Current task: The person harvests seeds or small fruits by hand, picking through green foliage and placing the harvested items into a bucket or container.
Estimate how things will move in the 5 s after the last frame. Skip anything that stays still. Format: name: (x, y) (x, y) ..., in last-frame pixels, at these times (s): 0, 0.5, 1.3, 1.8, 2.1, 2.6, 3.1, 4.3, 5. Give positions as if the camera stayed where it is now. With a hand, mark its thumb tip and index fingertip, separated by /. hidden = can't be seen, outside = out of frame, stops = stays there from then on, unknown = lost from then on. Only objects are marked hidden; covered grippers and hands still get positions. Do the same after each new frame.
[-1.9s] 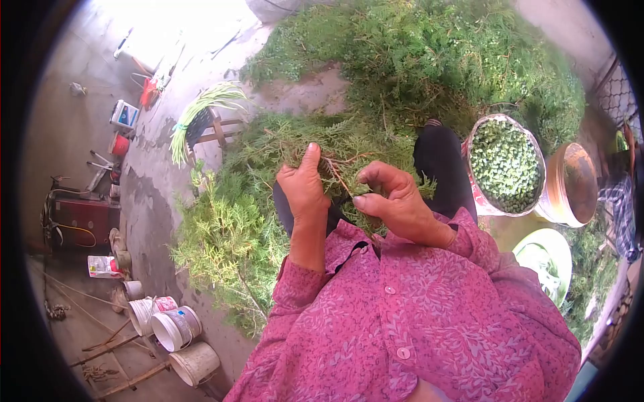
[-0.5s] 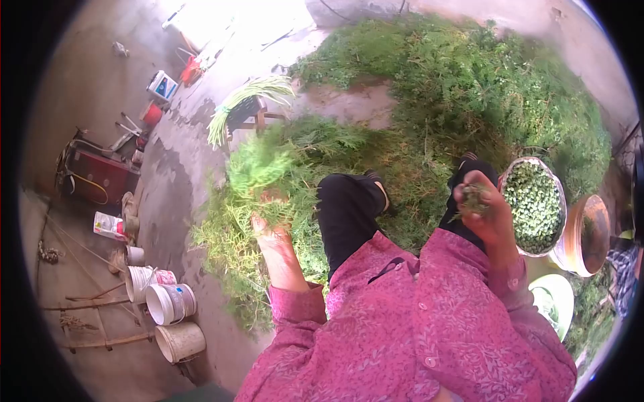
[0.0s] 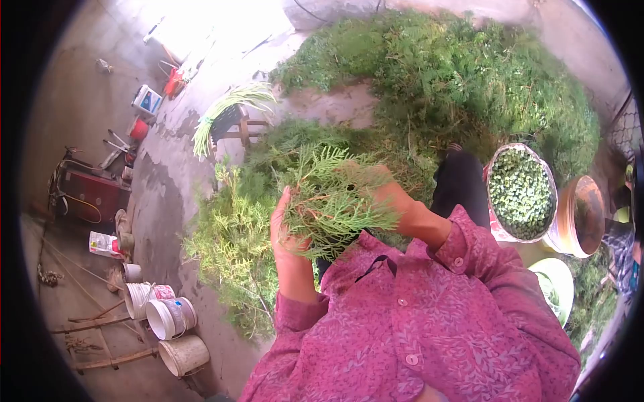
small leafy cypress sprig: (330, 203) (296, 198) hidden hidden hidden hidden hidden hidden hidden
handful of green cypress cones with leaf bits: (426, 198) (388, 207) (373, 187) (393, 196) (384, 199) (388, 201) (385, 200) (380, 209) hidden
left hand: (284, 192)/(297, 183) (249, 201)/(250, 194) (380, 198)/(366, 182) (360, 207)/(358, 210) (377, 210)/(373, 200) (390, 212)/(389, 206) (369, 204)/(366, 200) (370, 210)/(364, 207) (252, 214)/(247, 212)
right hand: (339, 201)/(328, 178) (373, 192)/(368, 192) (376, 178)/(371, 175) (383, 173)/(380, 172) (378, 178)/(376, 173) (377, 180)/(376, 179) (380, 182)/(373, 185) (383, 196)/(380, 200) (532, 168)/(535, 169)

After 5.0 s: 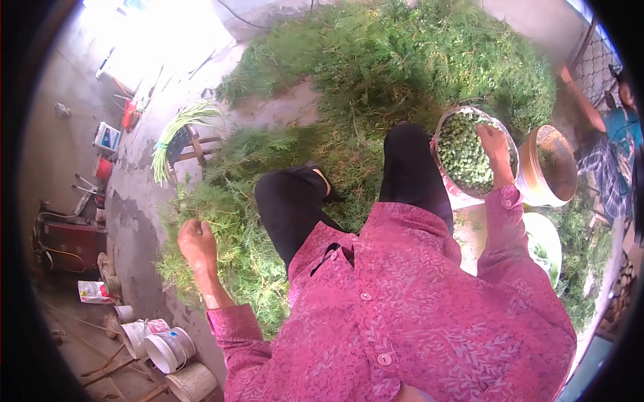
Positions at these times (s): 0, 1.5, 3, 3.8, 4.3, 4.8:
long cypress branch with woody stem: hidden (368, 129) (313, 79) (308, 68) (307, 73) (294, 85)
left hand: (205, 224)/(200, 222) (297, 97)/(291, 93) (313, 81)/(311, 74) (296, 65)/(293, 61) (289, 63)/(298, 71) (264, 73)/(282, 74)
right hand: (478, 125)/(483, 126) (367, 118)/(369, 116) (305, 99)/(296, 86) (316, 60)/(313, 56) (311, 80)/(311, 78) (311, 74)/(310, 74)

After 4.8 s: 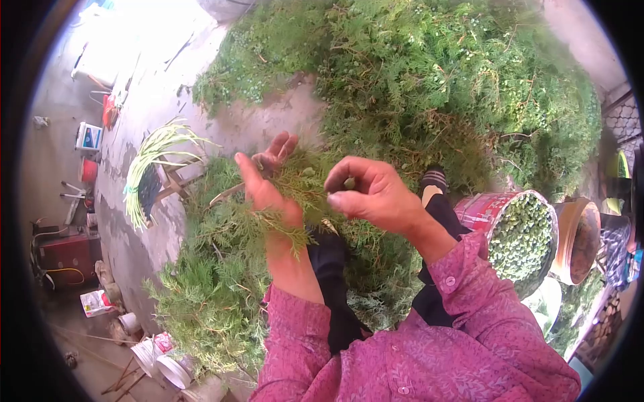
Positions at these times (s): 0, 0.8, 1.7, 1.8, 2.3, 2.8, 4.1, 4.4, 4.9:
long cypress branch with woody stem: (297, 189) (294, 178) (295, 181) (295, 180) (297, 179) (288, 192) (299, 197) (306, 199) (308, 205)
left hand: (236, 157)/(270, 164) (252, 152)/(272, 157) (256, 153)/(279, 155) (259, 153)/(279, 153) (263, 150)/(284, 152) (221, 170)/(249, 162) (226, 165)/(252, 181) (240, 154)/(262, 179) (237, 156)/(258, 186)
right hand: (334, 199)/(332, 190) (302, 211)/(310, 200) (300, 204)/(293, 197) (301, 196)/(294, 194) (303, 183)/(304, 188) (324, 242)/(316, 237) (335, 189)/(332, 196) (345, 158)/(340, 148) (342, 183)/(339, 181)

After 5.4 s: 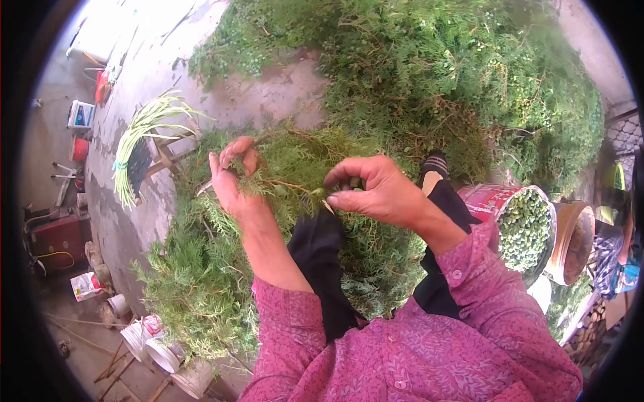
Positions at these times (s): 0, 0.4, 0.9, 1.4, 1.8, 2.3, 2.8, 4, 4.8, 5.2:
long cypress branch with woody stem: (290, 173) (289, 175) (283, 168) (283, 174) (287, 178) (284, 174) (303, 177) (308, 184) (312, 182) (317, 178)
left hand: (205, 152)/(224, 160) (207, 154)/(226, 158) (204, 162)/(219, 154) (222, 160)/(218, 152) (190, 169)/(213, 167) (186, 162)/(216, 163) (208, 136)/(245, 158) (220, 129)/(256, 153) (232, 131)/(250, 155) (224, 132)/(249, 162)
right hand: (334, 200)/(332, 188) (322, 208)/(328, 194) (369, 151)/(360, 157) (341, 163)/(345, 153) (365, 180)/(372, 179) (343, 166)/(333, 176) (329, 180)/(335, 184) (332, 201)/(333, 188) (324, 170)/(319, 182) (327, 172)/(315, 167)

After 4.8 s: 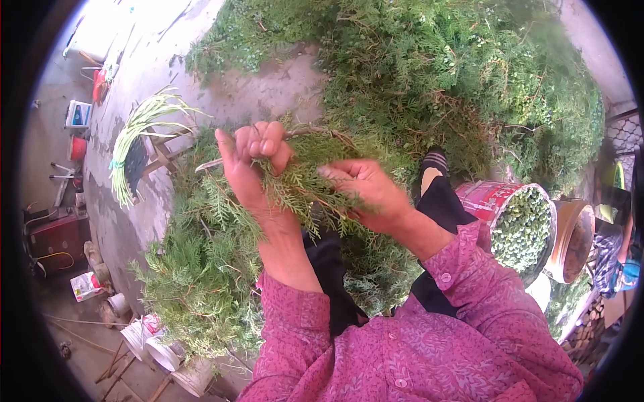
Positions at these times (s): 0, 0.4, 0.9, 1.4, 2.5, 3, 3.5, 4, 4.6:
long cypress branch with woody stem: (310, 181) (314, 177) (318, 178) (299, 179) (315, 169) (306, 168) (392, 294) (413, 361) (339, 392)
left hand: (227, 129)/(245, 154) (218, 130)/(244, 161) (226, 127)/(252, 158) (211, 140)/(236, 153) (230, 133)/(260, 140) (217, 136)/(247, 144) (401, 252)/(392, 232) outside/(324, 367) outside/(207, 386)
right hand: (321, 169)/(317, 181) (325, 170)/(312, 166) (324, 168)/(313, 148) (321, 205)/(315, 201) (329, 186)/(323, 176) (331, 221)/(327, 215) (549, 267)/(549, 257) (548, 297)/(545, 287) (421, 392)/(406, 366)

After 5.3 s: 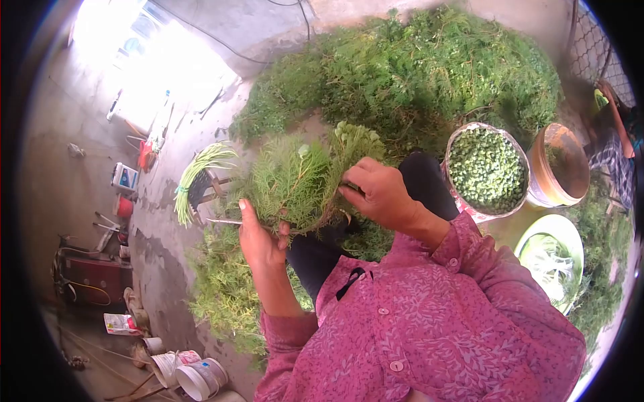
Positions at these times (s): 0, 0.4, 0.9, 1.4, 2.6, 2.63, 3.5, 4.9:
long cypress branch with woody stem: (300, 183) (301, 194) (305, 204) (303, 208) (286, 213) (286, 214) (322, 221) (294, 234)
left hand: (239, 200)/(262, 199) (242, 213)/(265, 212) (242, 224)/(265, 229) (263, 223)/(285, 231) (215, 236)/(225, 240) (218, 237)/(227, 240) (276, 227)/(299, 206) (285, 217)/(302, 207)
right hand: (348, 193)/(349, 177) (347, 201)/(342, 185) (379, 163)/(376, 162) (338, 195)/(336, 182) (376, 223)/(366, 213) (368, 221)/(359, 213) (342, 234)/(333, 214) (323, 250)/(321, 245)

